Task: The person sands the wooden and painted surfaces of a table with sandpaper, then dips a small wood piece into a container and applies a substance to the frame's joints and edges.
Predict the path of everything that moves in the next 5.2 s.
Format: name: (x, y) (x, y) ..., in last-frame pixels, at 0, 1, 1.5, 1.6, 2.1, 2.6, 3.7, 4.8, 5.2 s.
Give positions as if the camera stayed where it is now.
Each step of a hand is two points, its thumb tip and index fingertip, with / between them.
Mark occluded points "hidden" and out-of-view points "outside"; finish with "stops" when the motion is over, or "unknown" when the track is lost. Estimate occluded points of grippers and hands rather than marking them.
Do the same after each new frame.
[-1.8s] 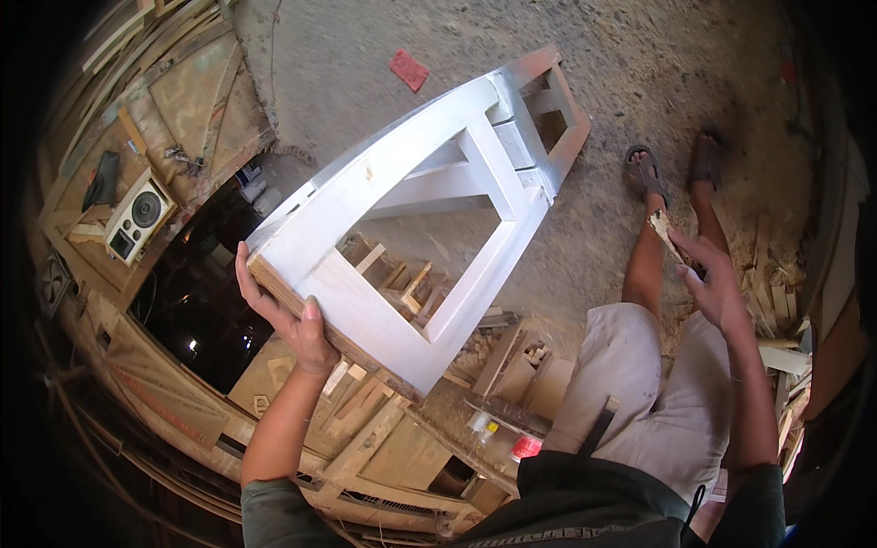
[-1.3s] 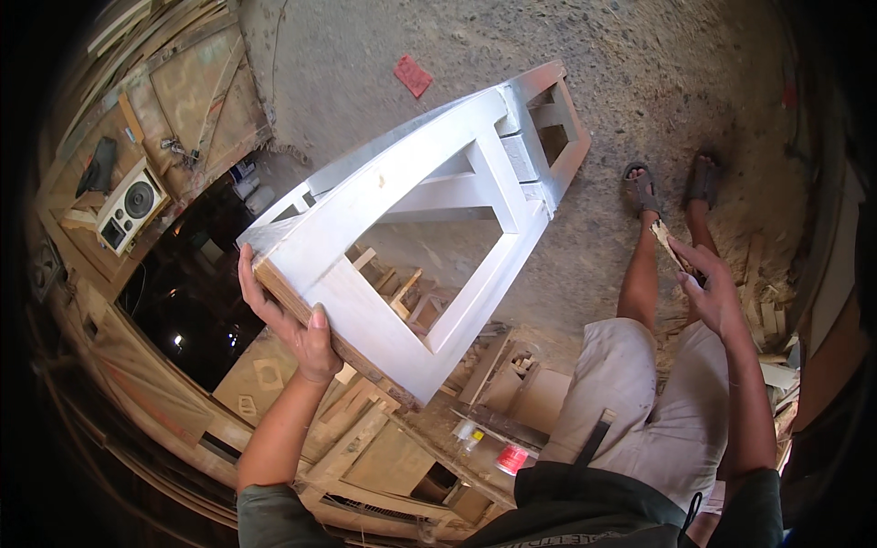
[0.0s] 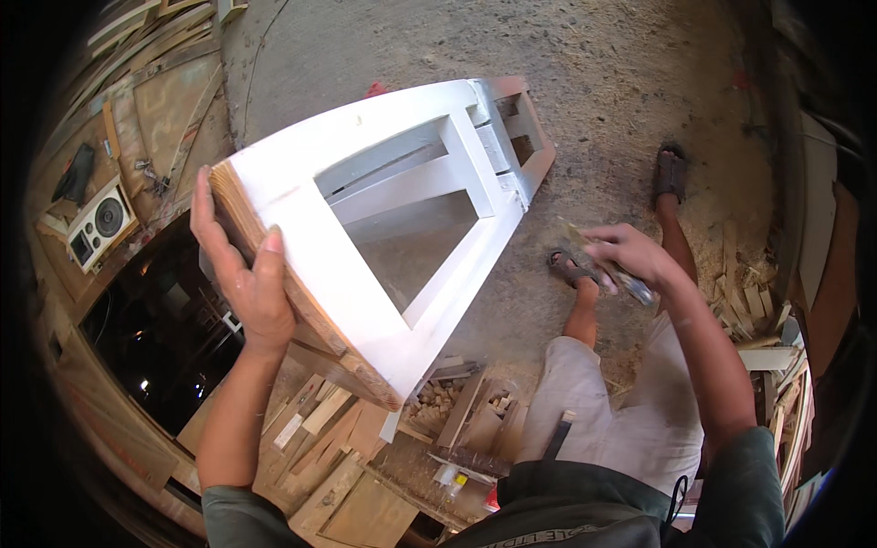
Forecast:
putty knife with filler-covered blade: (604, 263) (556, 239) (556, 241) (549, 233) (559, 200) (549, 208) (548, 339) (517, 171) (498, 173)
left hand: (272, 237)/(204, 172) (280, 237)/(201, 173) (279, 241)/(201, 181) (280, 241)/(202, 177) (282, 243)/(200, 183) (282, 245)/(197, 186) (477, 417)/(465, 391) (568, 366)/(563, 354) (556, 367)/(553, 357)
right hand: (590, 249)/(580, 237) (539, 221)/(534, 222) (537, 221)/(530, 221) (536, 215)/(531, 215) (562, 202)/(549, 197) (548, 200)/(538, 198) (542, 339)/(543, 329) (515, 174)/(518, 161) (513, 177)/(502, 172)

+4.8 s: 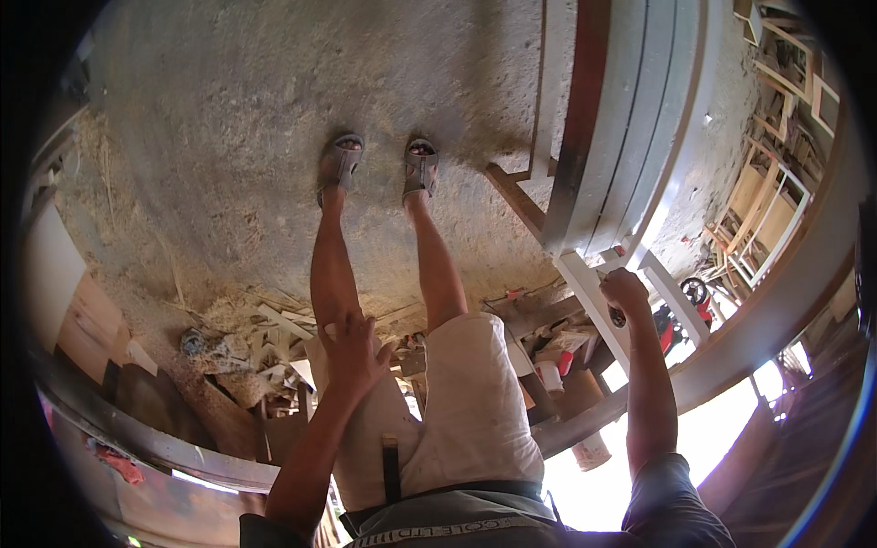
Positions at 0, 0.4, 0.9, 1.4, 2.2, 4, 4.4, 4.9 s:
putty knife with filler-covered blade: (612, 301) (609, 276) (608, 276) (608, 290) (622, 275) (621, 247) (642, 265) (639, 281)
left hand: (388, 346)/(369, 318) (380, 340)/(368, 317) (378, 337)/(368, 312) (378, 334)/(369, 311) stops
right hand: (606, 291)/(608, 289) (593, 268)/(603, 269) (596, 268)/(603, 270) (596, 279)/(605, 284) (618, 285)/(614, 280) (603, 251)/(608, 255) (625, 261)/(626, 265) (640, 270)/(627, 277)

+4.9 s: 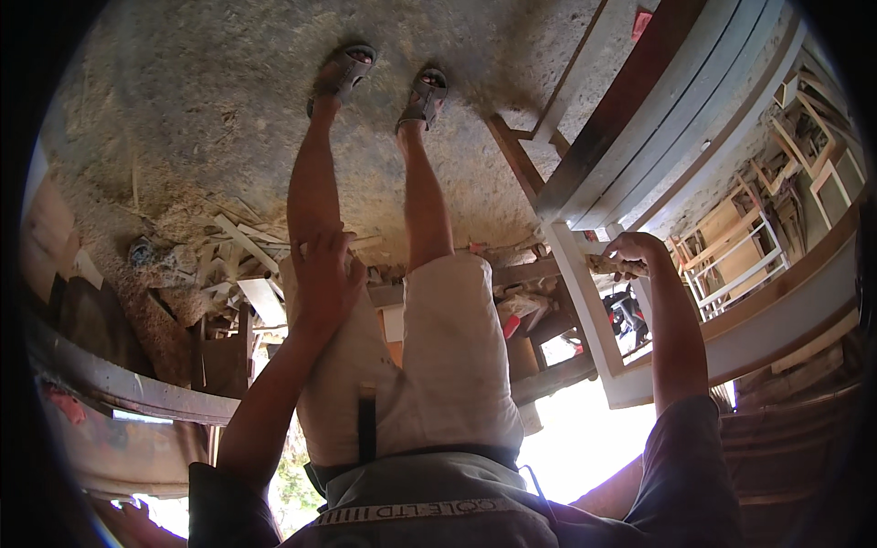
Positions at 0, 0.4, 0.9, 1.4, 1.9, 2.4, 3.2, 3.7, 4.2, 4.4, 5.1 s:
putty knife with filler-covered blade: (615, 266) (602, 244) (551, 259) (643, 421) (799, 427) hidden hidden hidden hidden hidden hidden
left hand: (353, 263)/(349, 238) (349, 261)/(345, 238) (326, 253)/(322, 219) (236, 200)/(223, 167) unknown
right hand: (619, 257)/(604, 259) (609, 252)/(606, 254) (565, 270)/(546, 252) (638, 434)/(654, 404) (802, 439)/(816, 395) unknown

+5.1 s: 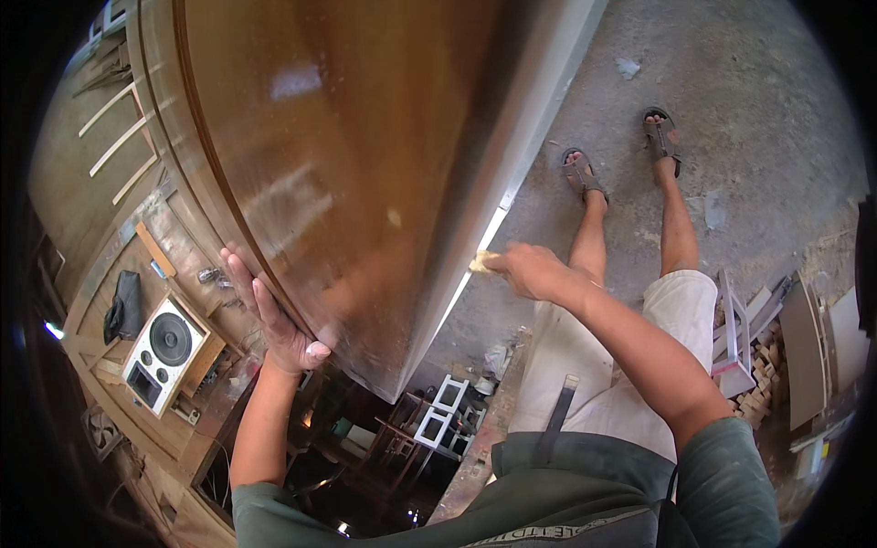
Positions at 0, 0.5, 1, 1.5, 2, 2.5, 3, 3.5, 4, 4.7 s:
putty knife with filler-covered blade: (496, 266) (504, 256) (500, 241) (499, 241) (499, 257) (488, 276) (479, 291) (481, 268) (536, 207) (519, 219)
right hand: (513, 272)/(485, 263) (520, 263)/(493, 252) (523, 251)/(500, 245) (520, 245)/(493, 239) (519, 261)/(490, 254) (503, 282)/(475, 275) (494, 308)/(468, 297) (487, 287)/(451, 296) (533, 221)/(507, 226) (514, 228)/(497, 236)

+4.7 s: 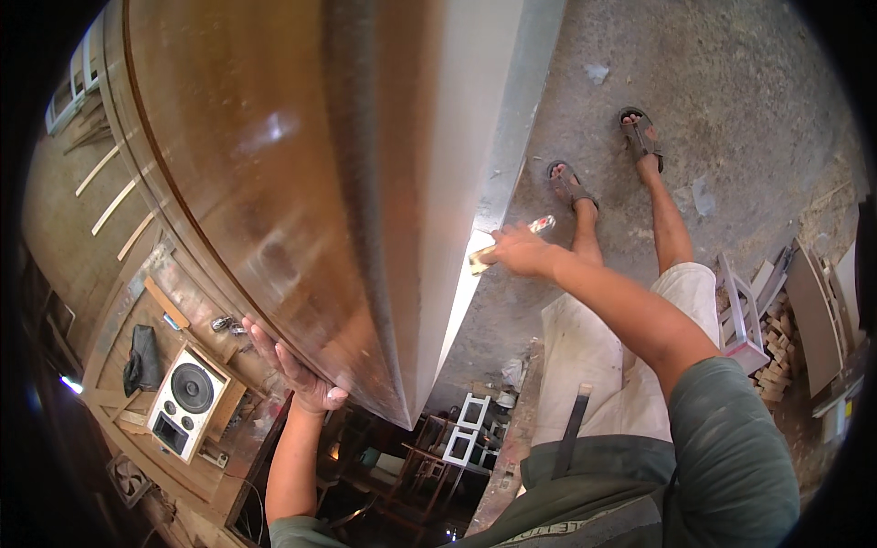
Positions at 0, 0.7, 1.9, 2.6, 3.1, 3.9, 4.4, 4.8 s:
putty knife with filler-covered blade: (507, 245) (521, 243) (518, 223) (648, 282) (577, 340) (453, 336) (436, 292) (415, 290)
right hand: (504, 255)/(489, 264) (520, 251)/(501, 255) (509, 244)/(492, 246) (641, 301)/(653, 265) (567, 353)/(584, 332) (449, 343)/(463, 328) (436, 294)/(448, 281) (412, 292)/(432, 281)

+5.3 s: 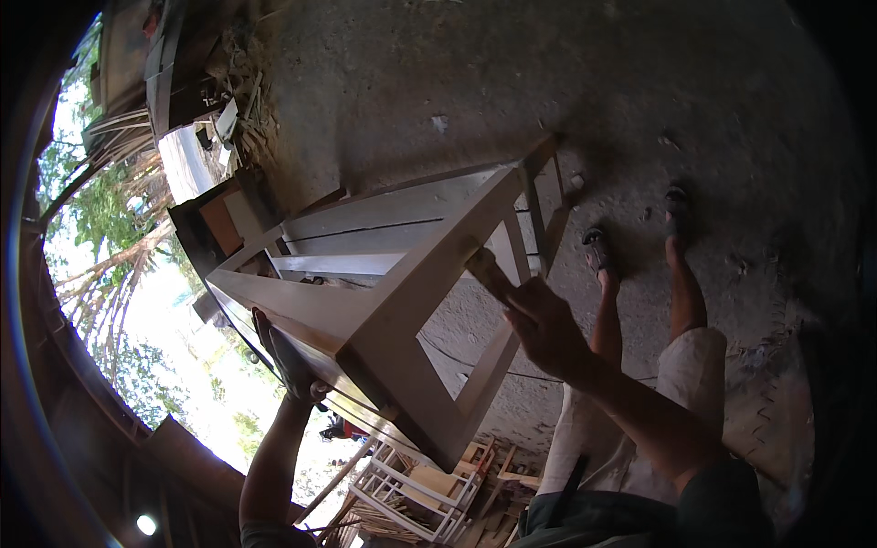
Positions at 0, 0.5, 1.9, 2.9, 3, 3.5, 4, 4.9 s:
putty knife with filler-covered blade: (503, 288) (496, 262) (510, 224) (539, 262) (510, 324) (445, 371) (454, 374) (456, 336)
right hand: (506, 312)/(494, 268) (514, 293)/(490, 251) (527, 241)/(500, 233) (560, 286)/(536, 247) (527, 348)/(500, 300) (458, 409)/(428, 366) (486, 420)/(439, 387) (502, 348)/(441, 325)

